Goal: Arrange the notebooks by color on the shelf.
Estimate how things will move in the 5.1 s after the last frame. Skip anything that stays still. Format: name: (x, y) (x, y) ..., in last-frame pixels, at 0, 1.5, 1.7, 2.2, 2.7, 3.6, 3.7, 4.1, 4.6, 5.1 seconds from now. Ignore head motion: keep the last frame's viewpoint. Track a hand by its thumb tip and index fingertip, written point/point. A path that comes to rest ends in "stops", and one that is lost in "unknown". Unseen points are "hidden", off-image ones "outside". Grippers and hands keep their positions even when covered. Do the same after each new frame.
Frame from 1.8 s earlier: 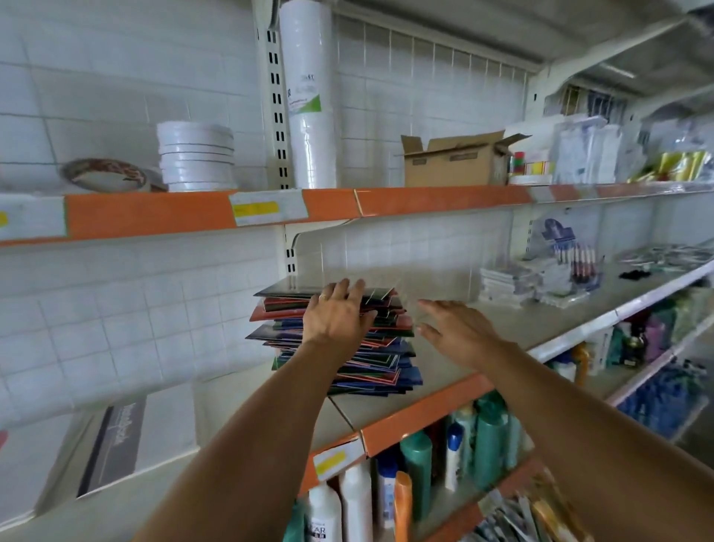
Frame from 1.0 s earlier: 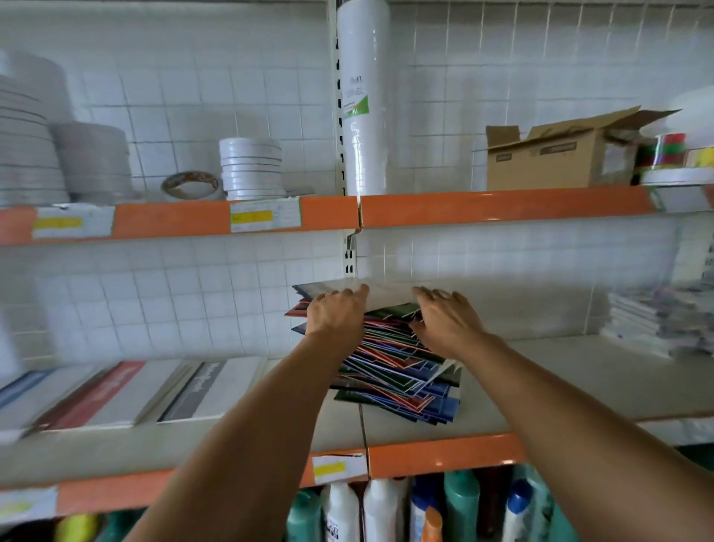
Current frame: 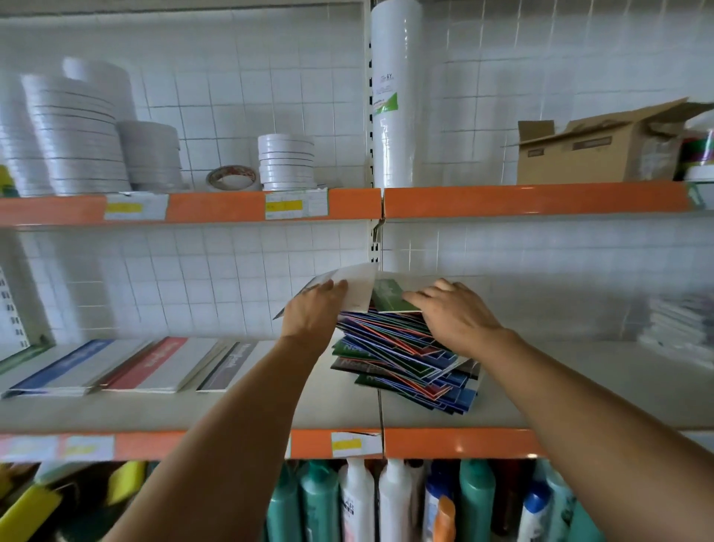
gray and white notebook: (335, 289) (140, 394) (176, 383) (234, 364) (255, 362) stops
green and white notebook: (411, 293) (262, 368) (277, 356) (291, 346) (296, 348) (197, 375) (171, 378) (63, 396) (1, 377) (8, 362)
left hand: (324, 300)/(342, 273) (102, 408)/(131, 377) (150, 393)/(169, 376) (212, 369)/(227, 363) (255, 388)/(257, 365) (84, 402)/(78, 403) (37, 414)/(33, 414) outside outside outside
right hand: (432, 303)/(401, 282) (276, 385)/(233, 354) (292, 373)/(252, 342) (301, 357)/(268, 331) (295, 355)/(273, 333) (198, 385)/(163, 360) (169, 390)/(129, 364) (39, 414)/(5, 385) outside outside

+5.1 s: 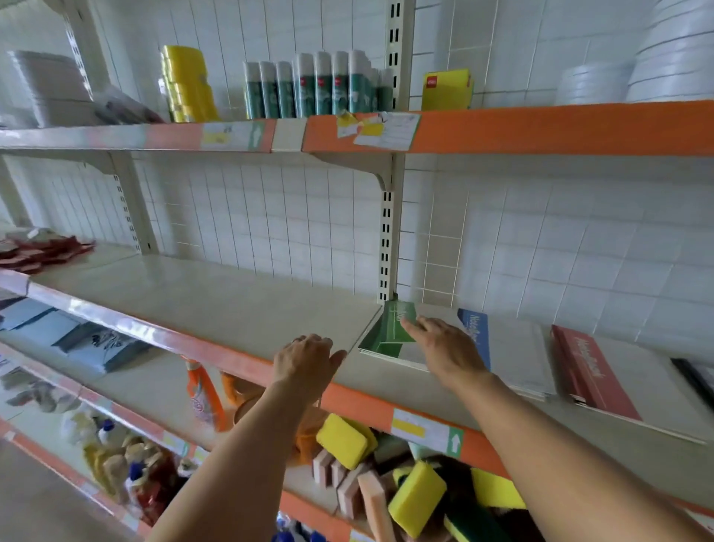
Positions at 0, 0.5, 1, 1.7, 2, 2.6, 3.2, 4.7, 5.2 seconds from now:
left hand: (343, 346)/(329, 344) (345, 322)/(337, 322) (354, 321)/(348, 321) (471, 366)/(463, 362) (570, 437)/(553, 420) outside outside outside outside
right hand: (436, 334)/(403, 304) (413, 338)/(392, 308) (387, 348)/(397, 322) (546, 412)/(566, 389) (698, 515)/outside outside unknown

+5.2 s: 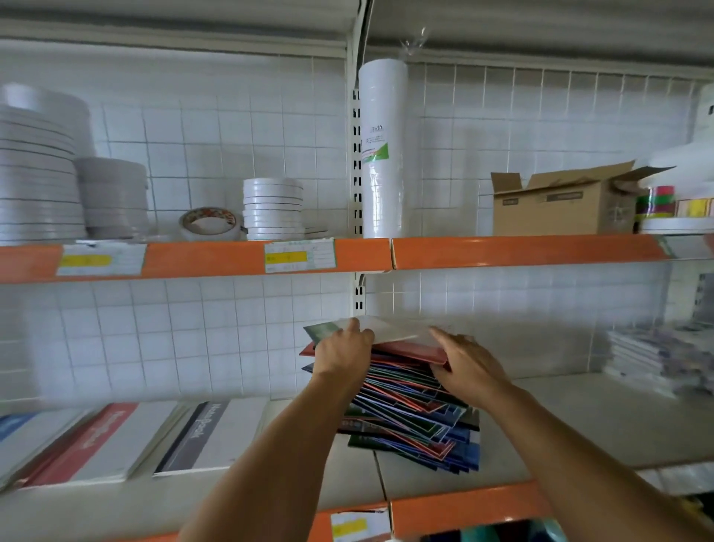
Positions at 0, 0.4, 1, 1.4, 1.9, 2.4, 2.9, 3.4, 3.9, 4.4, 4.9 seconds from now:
green and white notebook: (359, 331) (347, 336) (196, 425) (29, 517) outside outside outside outside outside outside outside
red and white notebook: (424, 344) (417, 348) (328, 386) (214, 443) (101, 473) (109, 440) (110, 440) (113, 439) (111, 437) (116, 437) (122, 436)
left hand: (350, 344)/(365, 328) (341, 351)/(351, 329) (183, 452)/(200, 403) outside/(38, 479) outside outside outside outside outside outside outside
right hand: (430, 360)/(426, 319) (441, 355)/(423, 342) (342, 400)/(289, 372) (249, 467)/(182, 423) (94, 496)/(69, 456) (91, 453)/(74, 431) (42, 498)/(71, 450) (48, 486)/(70, 445) (23, 484)/(64, 447) (27, 464)/(72, 449) (20, 468)/(61, 447)

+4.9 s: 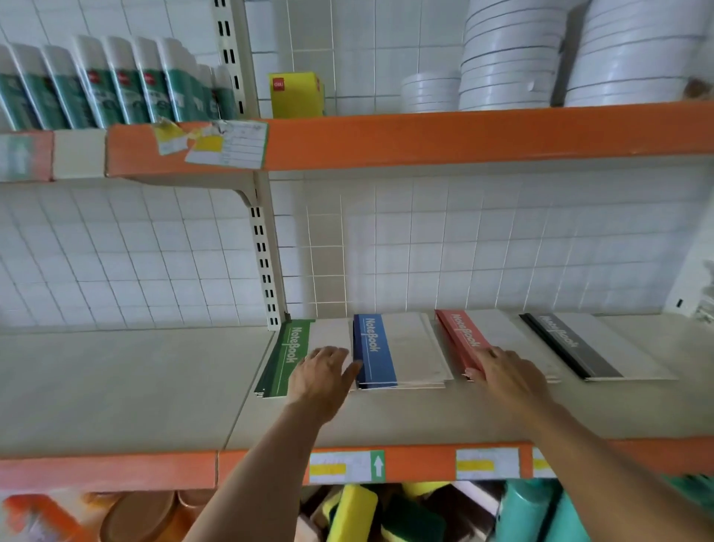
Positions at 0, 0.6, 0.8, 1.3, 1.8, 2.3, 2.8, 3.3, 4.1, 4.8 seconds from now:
left hand: (357, 357)/(348, 348) (520, 378)/(503, 373) (609, 400)/(583, 389) outside outside outside outside outside outside outside
right hand: (465, 364)/(474, 347) (607, 420)/(608, 390) outside outside outside outside outside outside outside outside

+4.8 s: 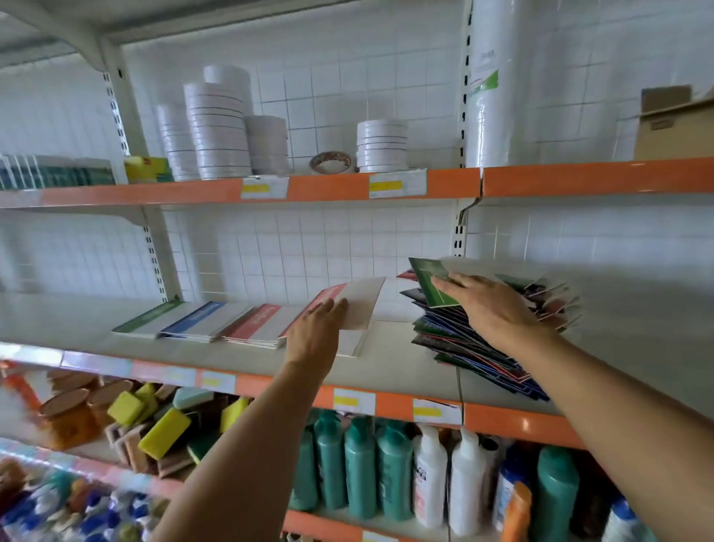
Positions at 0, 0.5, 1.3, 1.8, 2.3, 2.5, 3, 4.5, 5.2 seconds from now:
red and white notebook: (338, 305) (223, 334) (221, 326) (260, 320) (268, 322) stops
green and white notebook: (460, 283) (321, 304) (303, 310) (313, 305) (316, 312) (311, 316) (261, 319) (157, 312) (158, 315)
left hand: (333, 313)/(343, 288) (199, 352)/(221, 328) (206, 327)/(224, 309) (244, 322)/(258, 317) (266, 330)/(271, 318) (259, 329)/(259, 326) (179, 337)/(180, 336) (105, 314)/(109, 316) (122, 308)/(129, 310)
right hand: (481, 296)/(431, 267) (344, 324)/(301, 290) (315, 320)/(287, 297) (317, 313)/(300, 294) (317, 323)/(304, 301) (310, 326)/(297, 305) (260, 327)/(244, 306) (142, 319)/(136, 302) (119, 327)/(145, 307)

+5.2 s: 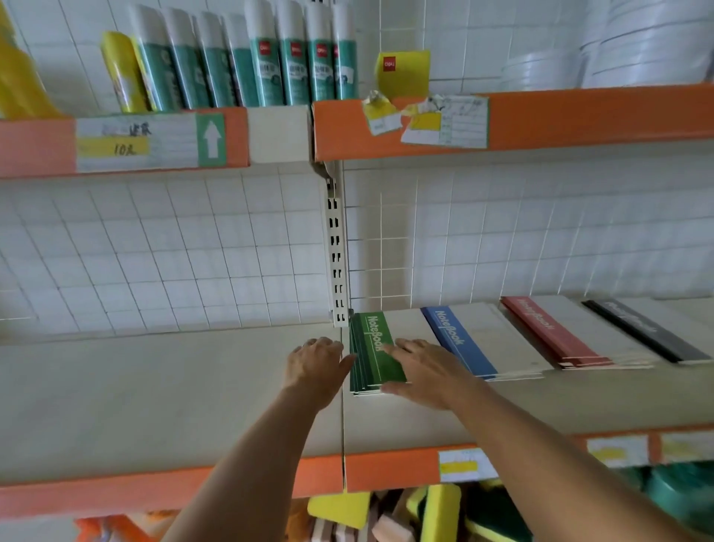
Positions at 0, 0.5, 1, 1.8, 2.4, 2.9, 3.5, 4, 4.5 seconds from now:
left hand: (355, 348)/(340, 346) (463, 360)/(448, 355) outside/(678, 413) outside outside outside outside outside outside
right hand: (380, 384)/(382, 338) (536, 392)/(542, 361) outside outside outside outside outside outside outside

